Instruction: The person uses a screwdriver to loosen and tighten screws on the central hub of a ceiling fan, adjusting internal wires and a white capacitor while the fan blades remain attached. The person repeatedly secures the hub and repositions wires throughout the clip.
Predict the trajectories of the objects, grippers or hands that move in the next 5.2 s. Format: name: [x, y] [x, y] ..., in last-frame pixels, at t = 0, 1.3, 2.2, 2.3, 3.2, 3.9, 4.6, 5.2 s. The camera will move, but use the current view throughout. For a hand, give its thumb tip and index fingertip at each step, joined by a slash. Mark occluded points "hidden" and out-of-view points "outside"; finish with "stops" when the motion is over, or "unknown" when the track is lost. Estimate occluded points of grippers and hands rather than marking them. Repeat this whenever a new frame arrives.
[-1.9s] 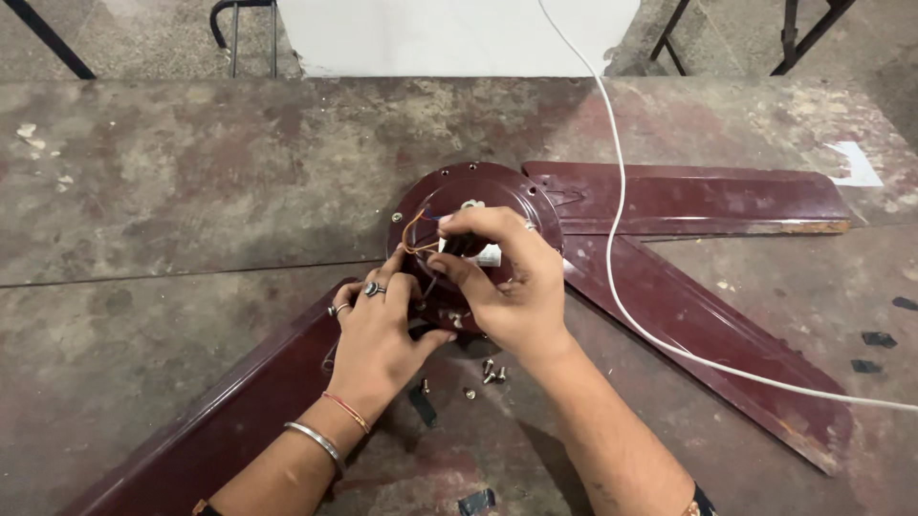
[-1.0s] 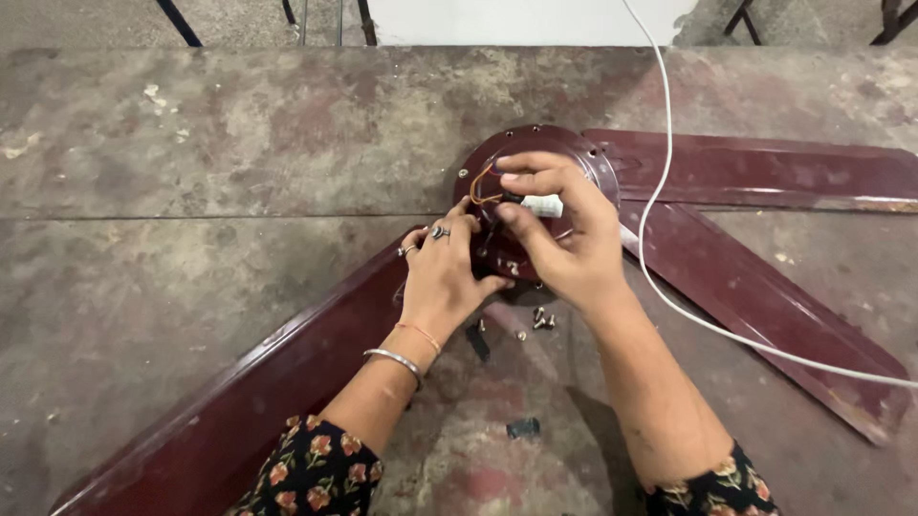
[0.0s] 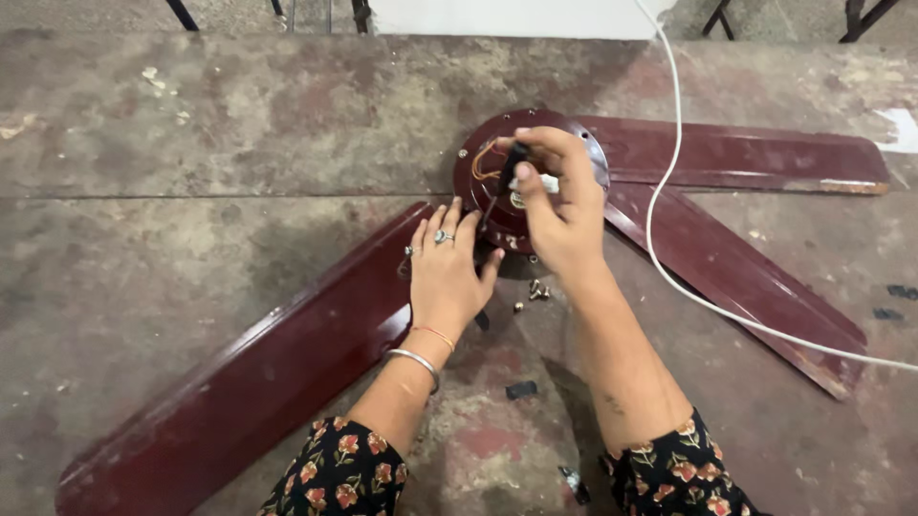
black-handled screwdriver: [506, 175] [501, 170] [503, 175] [503, 173] [502, 177] [520, 172] [511, 178] [532, 181]
maroon fan blade: [265, 365] [260, 362] [254, 361] [254, 361] [261, 355] [320, 321] [263, 358] [261, 357]
left hand: [498, 252]/[473, 211] [494, 246]/[466, 202] [494, 249]/[469, 210] [495, 247]/[469, 208] [495, 251]/[469, 211] [485, 257]/[465, 206] [490, 276]/[470, 214] [500, 291]/[461, 227]
right hand: [518, 167]/[523, 137] [505, 147]/[511, 125] [503, 148]/[518, 116] [514, 152]/[518, 132] [514, 160]/[529, 125] [510, 185]/[532, 151] [512, 187]/[511, 155] [535, 184]/[547, 156]

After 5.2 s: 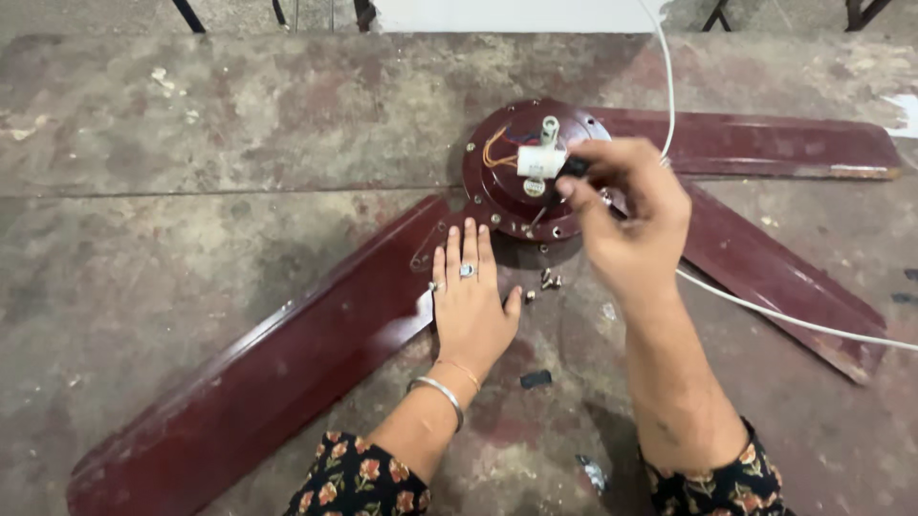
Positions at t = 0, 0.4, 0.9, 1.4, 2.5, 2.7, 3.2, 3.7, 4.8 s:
black-handled screwdriver: [564, 178] [567, 184] [551, 185] [542, 191] [552, 177] [537, 180] [527, 190] [539, 188] [538, 179]
maroon fan blade: [275, 361] [270, 385] [274, 373] [271, 368] [294, 351] [285, 367] [280, 369] [280, 359] [277, 373]
left hand: [520, 291]/[480, 225] [512, 279]/[474, 218] [510, 264]/[489, 217] [510, 268]/[487, 216] [506, 274]/[488, 220] [515, 275]/[484, 225] [524, 269]/[482, 222] [520, 271]/[479, 218] [507, 268]/[480, 214]
right hand: [566, 181]/[580, 151] [591, 169]/[610, 133] [573, 175]/[587, 142] [545, 166]/[570, 150] [584, 162]/[593, 141] [568, 170]/[564, 149] [539, 156]/[548, 137] [562, 167]/[596, 158] [561, 167]/[574, 132]

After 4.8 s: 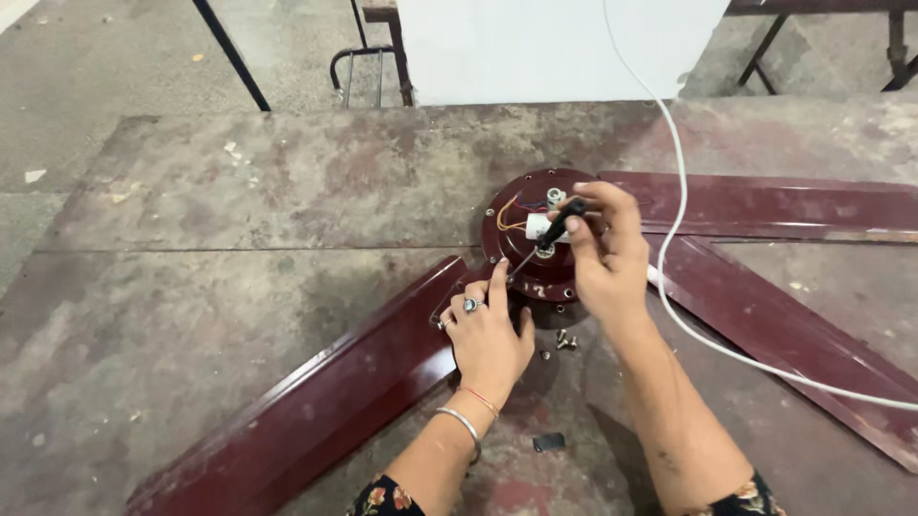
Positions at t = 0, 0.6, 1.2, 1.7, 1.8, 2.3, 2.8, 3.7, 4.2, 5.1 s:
black-handled screwdriver: [551, 234] [543, 238] [554, 246] [563, 246] [562, 249] [559, 246] [559, 244] [570, 308] stops
maroon fan blade: [311, 406] [308, 399] [314, 414] [315, 409] [317, 407] [316, 405] [316, 404] [309, 430] stops
left hand: [527, 314]/[501, 263] [522, 311]/[499, 262] [511, 293]/[515, 265] [511, 303]/[512, 244] [512, 302]/[512, 244] [512, 302]/[513, 245] [511, 302]/[514, 247] [530, 302]/[510, 268] [524, 302]/[505, 291] [527, 301]/[509, 274]
right hand: [572, 223]/[582, 193] [554, 230]/[568, 201] [570, 247]/[571, 220] [590, 230]/[599, 209] [577, 227]/[601, 211] [566, 227]/[571, 199] [570, 232]/[573, 198] [548, 309]/[578, 255] [552, 316]/[577, 255] [554, 318]/[578, 256]

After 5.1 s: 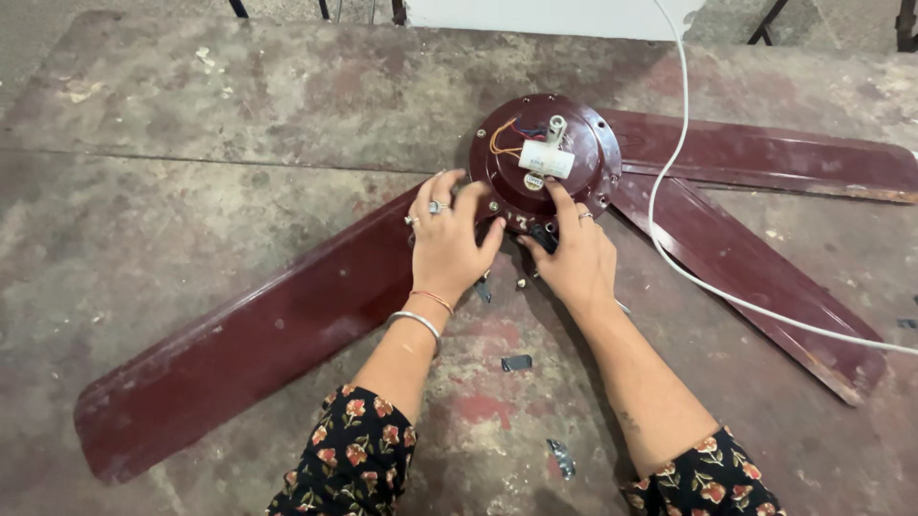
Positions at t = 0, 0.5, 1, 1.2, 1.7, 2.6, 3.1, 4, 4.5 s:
left hand: [498, 223]/[483, 193] [493, 219]/[497, 201] [493, 212]/[489, 207] [499, 211]/[486, 197] [499, 208]/[483, 203] [493, 204]/[480, 204] stops

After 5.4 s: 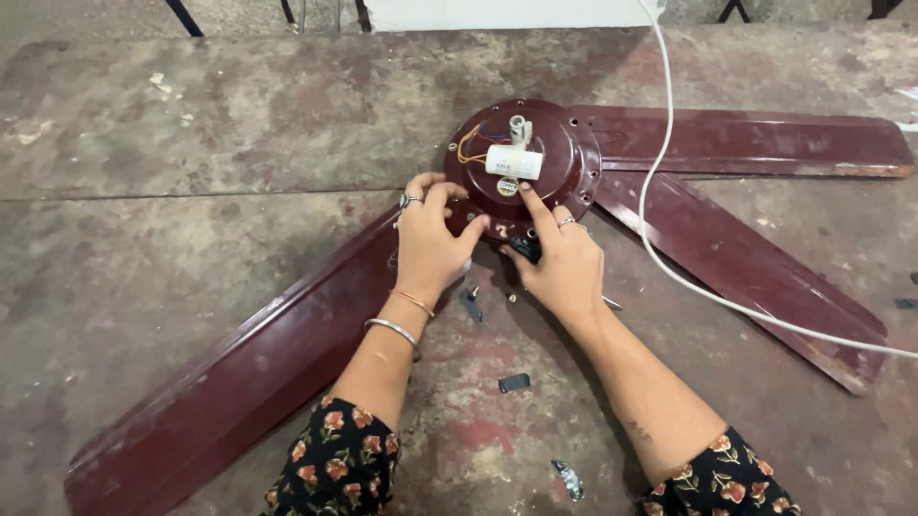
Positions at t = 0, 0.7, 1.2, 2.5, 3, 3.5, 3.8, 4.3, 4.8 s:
black-handled screwdriver: [526, 249] [529, 249] [550, 185] [532, 193] [541, 191] [563, 189] [569, 177] [559, 179] [538, 187]
maroon fan blade: [255, 363] [244, 387] [242, 394] [248, 366] [246, 367] [247, 359] [249, 353] [257, 349] [258, 350]
left hand: [483, 222]/[460, 202] [482, 240]/[457, 227] [485, 243]/[469, 233] [488, 245]/[463, 194] [487, 245]/[462, 194] [484, 246]/[460, 194] [483, 246]/[460, 194] [488, 245]/[461, 193] [489, 246]/[454, 184]
right hand: [505, 253]/[524, 183] [499, 256]/[522, 230] [554, 155]/[564, 135] [527, 181]/[548, 162] [550, 161]/[579, 166] [581, 151]/[595, 164] [597, 143]/[605, 154] [577, 152]/[590, 154] [550, 165]/[568, 161]

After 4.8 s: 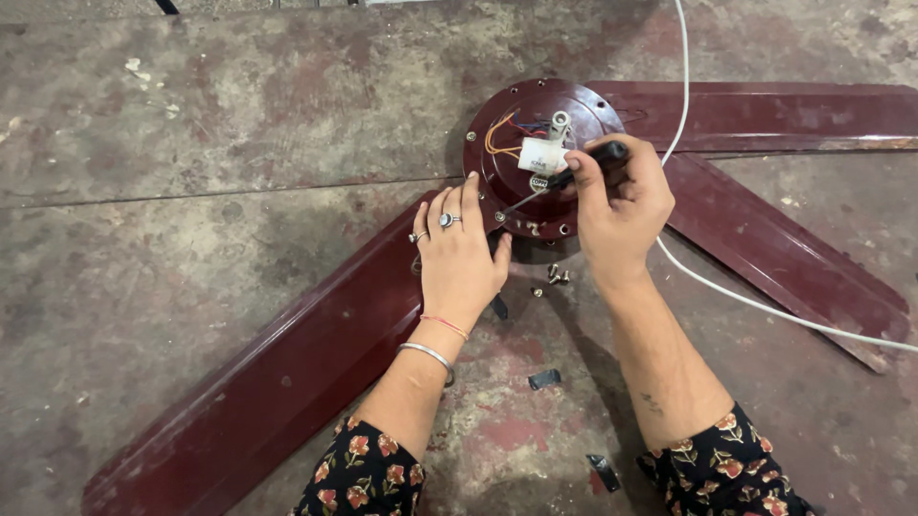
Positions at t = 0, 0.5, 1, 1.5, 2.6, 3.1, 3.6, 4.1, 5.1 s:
black-handled screwdriver: [562, 176] [558, 173] [496, 167] [513, 159] [521, 164] [525, 160] [520, 164] [516, 169] [539, 166]
maroon fan blade: [283, 364] [283, 367] [278, 430] stops
left hand: [507, 238]/[469, 176] [505, 238]/[470, 177] [493, 219]/[466, 165] [508, 184]/[507, 122] [522, 182]/[495, 123] [519, 185]/[516, 108] [517, 181]/[513, 108] [520, 181]/[500, 122] [517, 196]/[508, 129]
right hand: [575, 153]/[593, 148] [574, 154]/[583, 118] [497, 183]/[493, 149] [516, 172]/[519, 137] [532, 156]/[512, 114] [549, 153]/[542, 130] [540, 158]/[525, 125] [525, 163]/[518, 132] [542, 162]/[567, 106]

